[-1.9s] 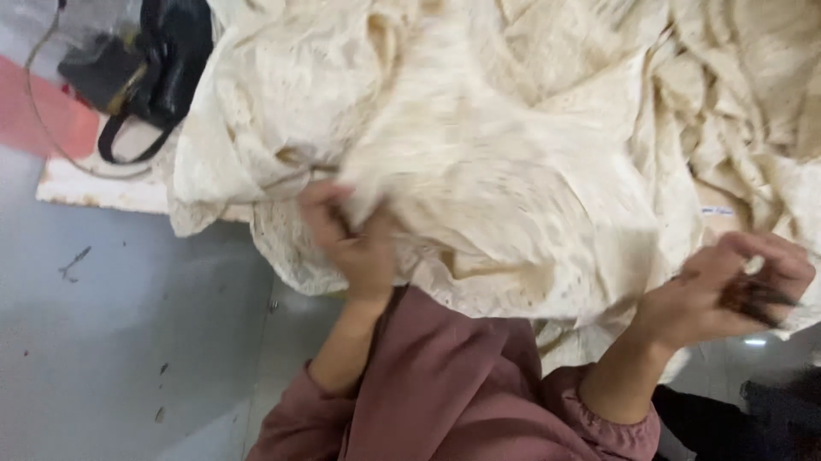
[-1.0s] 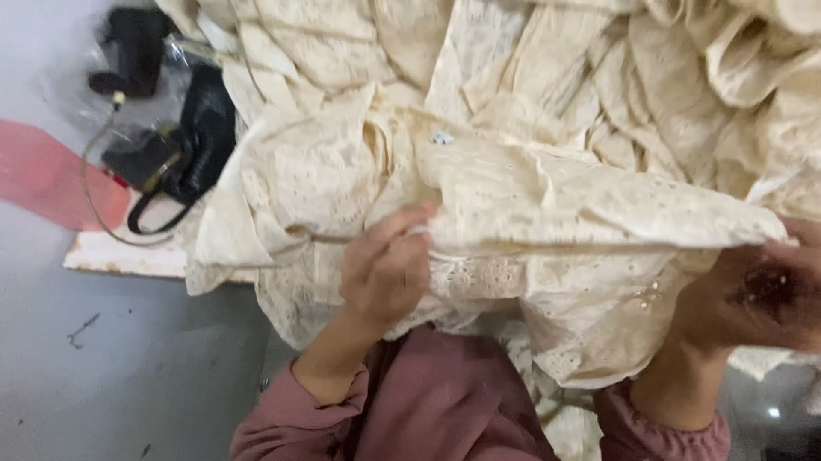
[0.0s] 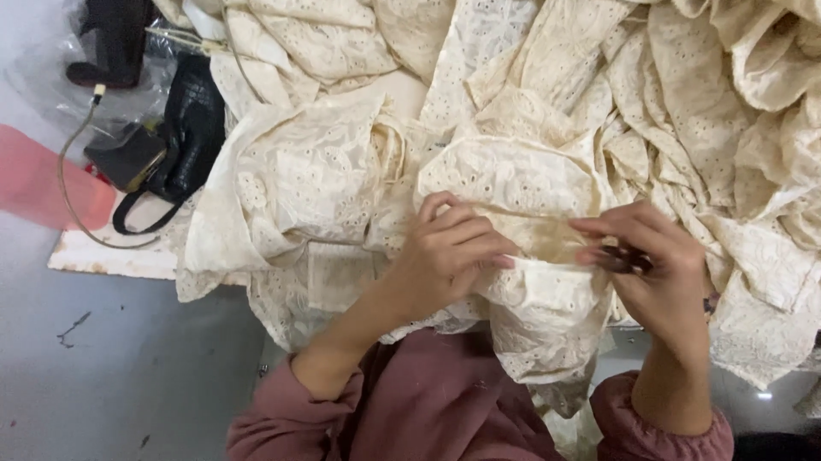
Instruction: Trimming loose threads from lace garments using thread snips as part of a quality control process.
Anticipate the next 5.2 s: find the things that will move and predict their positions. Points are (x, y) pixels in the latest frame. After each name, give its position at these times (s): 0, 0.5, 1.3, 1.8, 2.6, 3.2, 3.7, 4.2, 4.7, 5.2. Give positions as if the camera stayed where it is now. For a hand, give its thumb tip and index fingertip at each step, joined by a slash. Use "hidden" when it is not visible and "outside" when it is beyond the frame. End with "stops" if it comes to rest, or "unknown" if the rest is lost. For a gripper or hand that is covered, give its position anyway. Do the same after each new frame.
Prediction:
cream lace garment: (449, 230) (458, 234) (455, 232) (450, 227) (487, 208) (515, 217) (509, 205) (517, 210) (515, 220) (518, 220)
dark thread snips: (621, 259) (610, 287) (639, 284) (642, 277) (583, 254) (691, 239) (682, 226) (543, 343) (624, 326) (542, 291)
left hand: (510, 262)/(513, 257) (543, 300)/(530, 295) (554, 309)/(517, 300) (553, 309)/(518, 299) (367, 194)/(381, 182) (419, 249)/(409, 186) (503, 298)/(495, 282) (519, 312)/(479, 318) (504, 294)/(490, 271) (511, 295)/(506, 274)
right hand: (580, 255)/(577, 235) (556, 297)/(551, 277) (615, 294)/(602, 278) (614, 288)/(606, 277) (572, 239)/(568, 204) (647, 217)/(666, 176) (616, 198)/(647, 206) (513, 309)/(530, 281) (597, 330)/(610, 306) (530, 300)/(555, 283)

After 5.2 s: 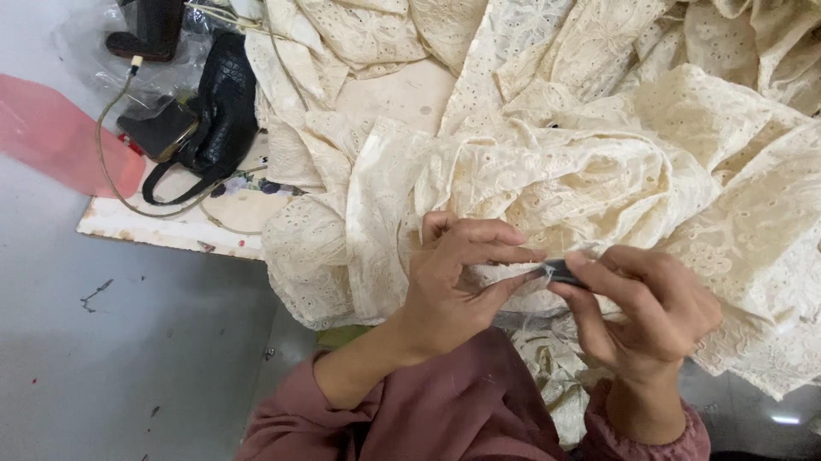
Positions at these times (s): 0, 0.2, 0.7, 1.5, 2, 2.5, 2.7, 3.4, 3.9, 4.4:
cream lace garment: (552, 199) (550, 200) (534, 199) (536, 200) (524, 206) (530, 205) (528, 204) (525, 215) (518, 212) (535, 213)
dark thread snips: (570, 273) (635, 302) (571, 302) (578, 337) (562, 369) (536, 288) (549, 302) (674, 280) (606, 303) (552, 297)
left hand: (539, 274)/(536, 252) (526, 276)/(525, 264) (504, 281)/(504, 326) (486, 265)/(463, 308) (465, 267)/(487, 253) (463, 288)/(479, 291) (472, 289)/(487, 303) (390, 307)/(389, 299) (375, 260)/(380, 283) (420, 343)/(423, 317)
right hand: (556, 281)/(585, 265) (599, 295)/(624, 263) (565, 273)/(572, 268) (537, 338)/(545, 308) (506, 335)/(525, 318) (520, 292)/(530, 280) (534, 305)/(544, 289) (656, 247)/(630, 214) (621, 272)/(606, 273) (544, 306)/(532, 275)

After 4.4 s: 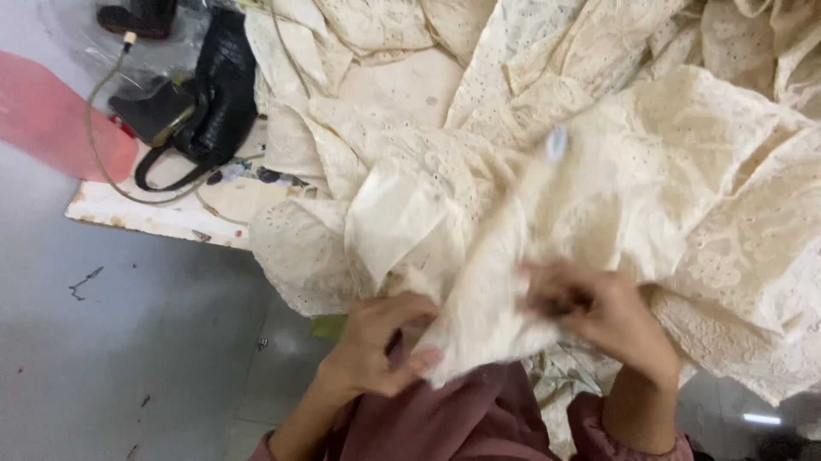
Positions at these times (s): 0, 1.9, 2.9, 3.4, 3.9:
cream lace garment: (552, 218) (606, 200) (525, 214) (525, 197) (532, 204)
dark thread snips: (562, 303) outside (776, 245) (543, 286) (533, 293)
left hand: (428, 345)/(433, 319) (390, 171)/(406, 120) (360, 203)/(368, 198) (458, 276)/(445, 269) (471, 256)/(472, 264)
right hand: (553, 312)/(543, 280) outside (754, 221)/(770, 199) (474, 256)/(471, 256) (494, 258)/(487, 261)

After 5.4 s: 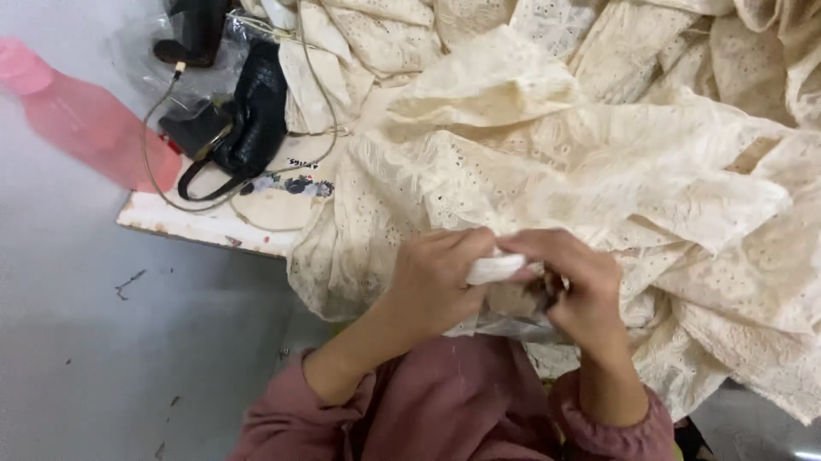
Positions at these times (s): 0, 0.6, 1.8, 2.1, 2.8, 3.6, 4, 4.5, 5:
cream lace garment: (552, 192) (537, 222) (552, 210) (549, 209) (581, 228) (614, 240) (609, 227) (608, 219) (618, 220)
dark thread snips: (546, 289) (747, 266) (579, 286) (574, 284) (810, 315) outside outside (770, 299) outside
left hand: (512, 265)/(497, 261) (387, 234)/(372, 242) (540, 293)/(537, 283) (529, 295)/(537, 283) (304, 242)/(327, 262) (344, 160)/(337, 177) (483, 226)/(492, 234) (412, 186)/(439, 191) (340, 149)/(374, 141)
right hand: (517, 262)/(499, 245) (703, 240)/(690, 264) (577, 302)/(583, 272) (577, 293)/(576, 275) outside/(820, 327) outside (809, 221)/outside (708, 249)/(707, 261) outside

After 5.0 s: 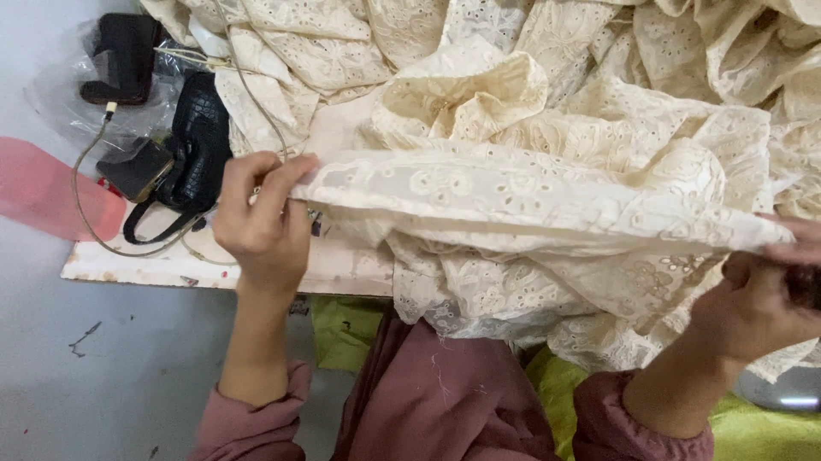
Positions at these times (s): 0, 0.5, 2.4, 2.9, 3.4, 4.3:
cream lace garment: (558, 211) (542, 223) (501, 186) (532, 195) (543, 192) (537, 196)
dark thread snips: (802, 282) (768, 222) (706, 247) (746, 275) (530, 315) (777, 255)
left hand: (274, 172)/(307, 160) (382, 235)/(389, 257) (333, 273)/(346, 290) (346, 237)/(363, 255) (446, 253)/(458, 266) (562, 305)/(587, 264)
right hand: (767, 236)/(770, 262) (722, 189)/(740, 161) (665, 229)/(661, 211) (750, 250)/(714, 230) (476, 314)/(511, 265) (694, 214)/(694, 244)

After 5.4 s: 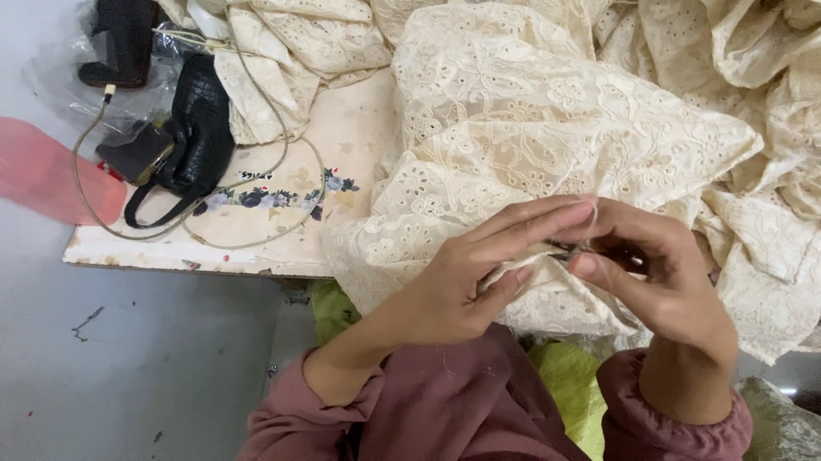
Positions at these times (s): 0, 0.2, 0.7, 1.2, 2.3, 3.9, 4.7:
cream lace garment: (539, 160) (536, 156) (535, 180) (536, 185) (540, 168) (523, 137) (512, 200)
dark thread snips: (593, 254) (619, 266) (636, 281) (693, 227) (594, 263) hidden (754, 254)
left hand: (541, 271)/(581, 209) (514, 263)/(550, 181) (394, 202)/(404, 176) (434, 226)/(404, 240) (497, 271)/(505, 290) (336, 83)/(361, 32) (335, 183)/(357, 181)
right hand: (577, 261)/(569, 261) (565, 283)/(557, 244) (583, 275)/(595, 212) (629, 227)/(645, 248) (579, 260)/(605, 253) outside (782, 213)/(771, 247)

